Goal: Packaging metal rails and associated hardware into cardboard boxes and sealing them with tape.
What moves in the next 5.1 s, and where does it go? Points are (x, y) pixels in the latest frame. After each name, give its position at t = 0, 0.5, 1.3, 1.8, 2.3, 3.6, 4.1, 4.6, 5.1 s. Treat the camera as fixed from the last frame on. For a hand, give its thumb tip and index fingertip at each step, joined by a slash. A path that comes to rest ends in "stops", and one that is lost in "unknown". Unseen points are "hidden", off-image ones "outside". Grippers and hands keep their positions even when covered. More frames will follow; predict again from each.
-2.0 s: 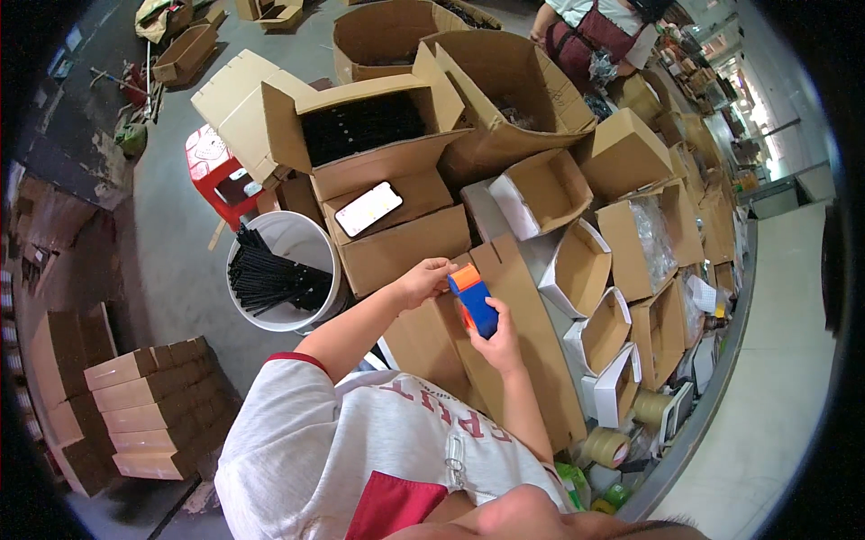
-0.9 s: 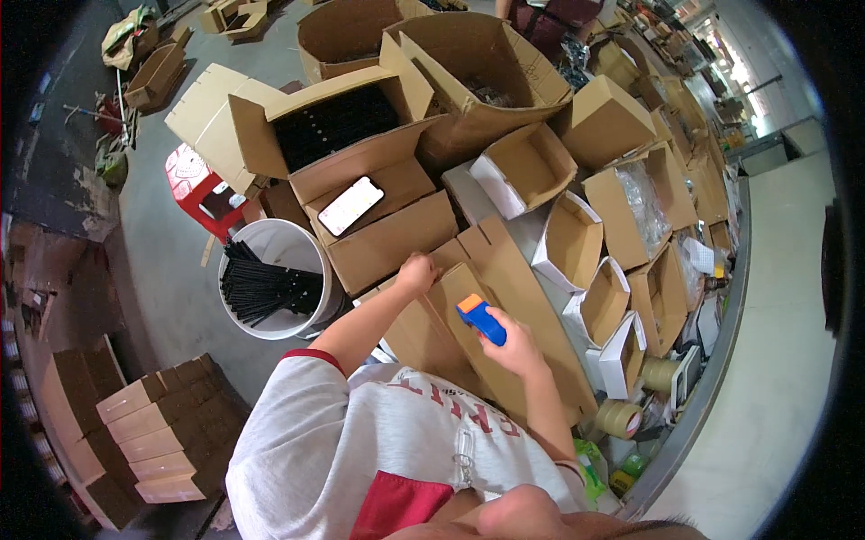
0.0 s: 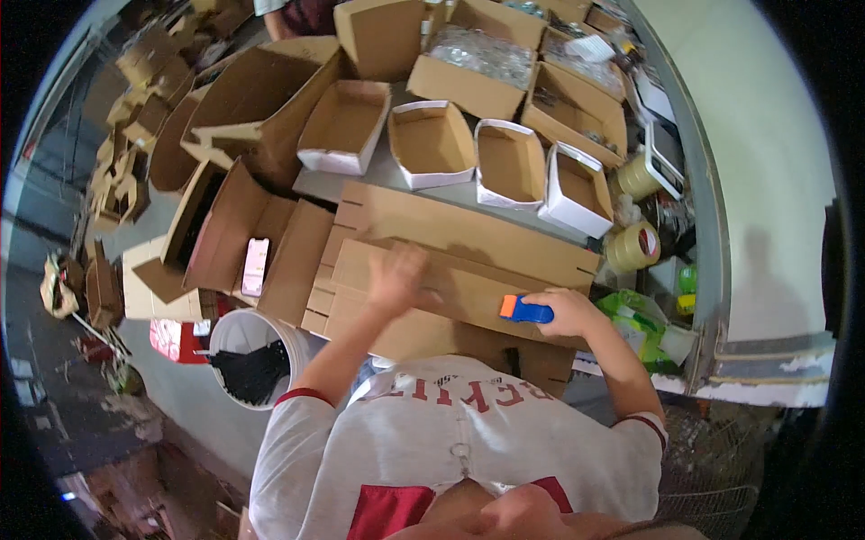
blue and orange tape dispenser: (527, 310) (512, 355) (512, 355) (512, 355) (509, 351) (652, 239) (644, 238) stops
long narrow cardboard box: (457, 290) (416, 327) (448, 318) (448, 322) (435, 327) (411, 330) (407, 332) (297, 431) (280, 538)
left hand: (424, 295)/(414, 251) (401, 323)/(428, 294) (508, 343)/(521, 321) (515, 344)/(525, 333) (509, 350)/(510, 348) (489, 382)/(509, 351) (414, 351)/(456, 328) (344, 438)/(293, 400) (275, 533)/outside
right hand: (543, 330)/(528, 300) (552, 357)/(570, 358) (501, 344)/(514, 356) (503, 347)/(533, 350) (498, 355)/(507, 344) (642, 256)/(653, 253) (594, 268)/(612, 254) (448, 313)/(451, 292) (306, 363)/(296, 338)

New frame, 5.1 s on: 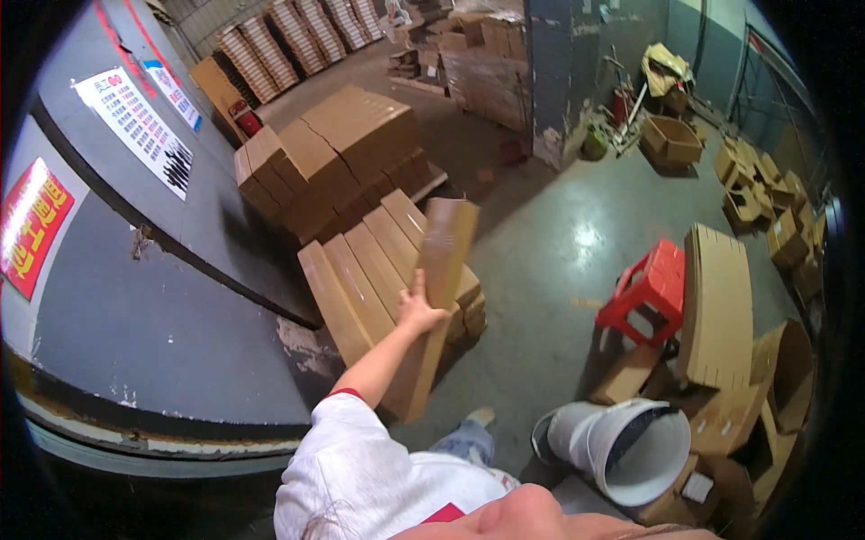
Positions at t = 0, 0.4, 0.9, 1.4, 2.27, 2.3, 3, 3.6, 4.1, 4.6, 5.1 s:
long narrow cardboard box: (430, 310) (367, 296) (358, 292) (390, 280) (390, 280) (390, 280) (390, 280) hidden hidden hidden hidden
bunch of thin black metal rods: hidden hidden hidden hidden (597, 415) (597, 413) (605, 421) (614, 521) outside stops
left hand: (444, 319)/(415, 274) (412, 341)/(396, 317) (399, 361)/(401, 334) (511, 413)/(528, 395) (607, 411)/(603, 408) (606, 409)/(603, 405) (603, 424)/(601, 418) (591, 510)/(597, 501) outside (721, 438)/(724, 428) (717, 422)/(725, 412)
right hand: (607, 480)/(631, 483) (613, 443)/(639, 444) (605, 386)/(629, 376) outside outside outside outside outside outside outside outside

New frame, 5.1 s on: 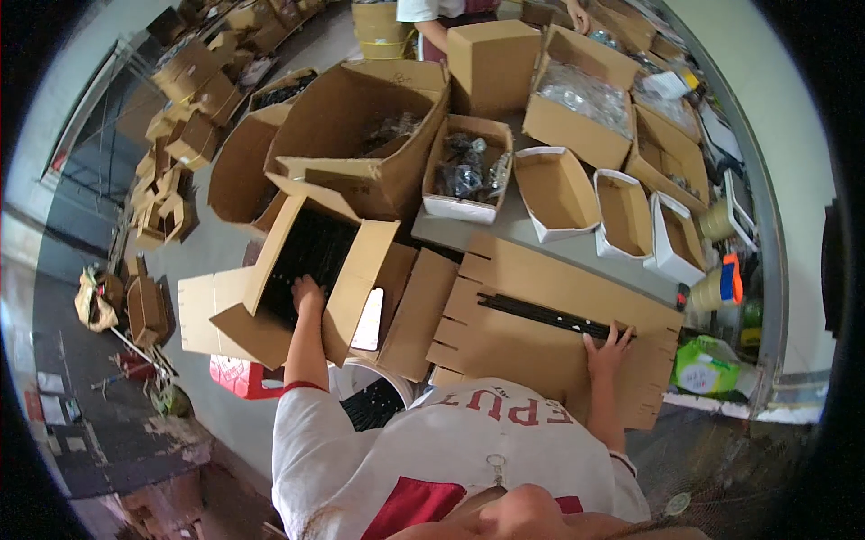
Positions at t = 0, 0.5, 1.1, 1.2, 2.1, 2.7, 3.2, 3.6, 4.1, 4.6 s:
bunch of black metal rails: (311, 263) (310, 261) (532, 304) (540, 306) (543, 309) stops
plastic bag of dark hardware: hidden hidden hidden hidden (466, 182) (451, 204) (532, 339) (611, 359) (606, 349) (604, 362)
plastic bag of dark hardware: hidden hidden hidden hidden hidden (506, 172) (597, 260) (625, 379) (612, 358) (613, 369)
left hand: (318, 287)/(306, 279) (316, 292)/(309, 286) (497, 310)/(505, 296) (511, 310)/(513, 292) (474, 200)/(464, 181) (435, 217)/(423, 207) (512, 343)/(527, 314) (606, 366)/(614, 351) (584, 351)/(596, 326) (463, 173)/(464, 155)
right hand: (587, 336)/(615, 321) (587, 337)/(613, 328) (585, 335)/(609, 323) (588, 337)/(607, 326) (594, 315)/(609, 302) (490, 188)/(500, 183) (620, 256)/(616, 254) (638, 356)/(638, 357) (622, 355)/(637, 345) (621, 359)/(645, 346)

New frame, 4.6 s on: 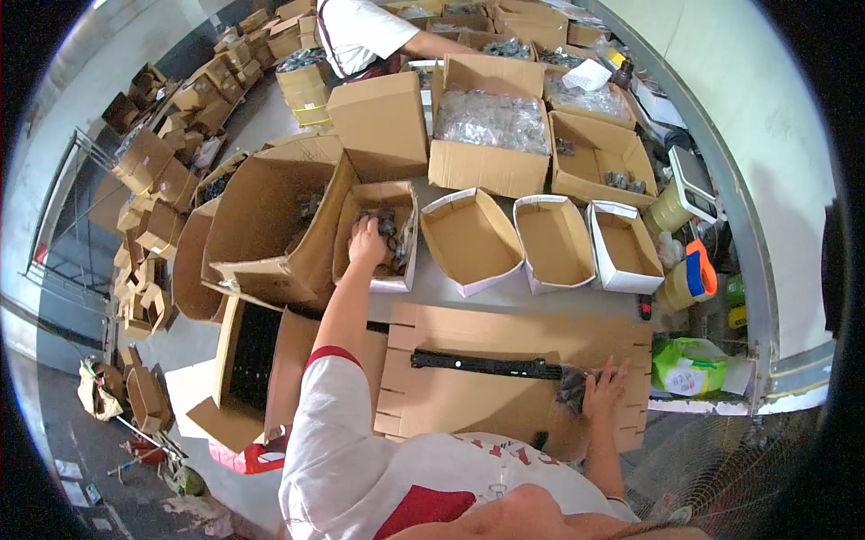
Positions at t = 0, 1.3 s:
plastic bag of dark hardware: (570, 387) (602, 374)
plastic bag of dark hardware: (582, 391) (614, 380)
plastic bag of dark hardware: (384, 235) (543, 388)
left hand: (378, 238)/(376, 219) (529, 386)/(537, 368)
right hand: (589, 379)/(613, 359) (566, 393)/(580, 359)

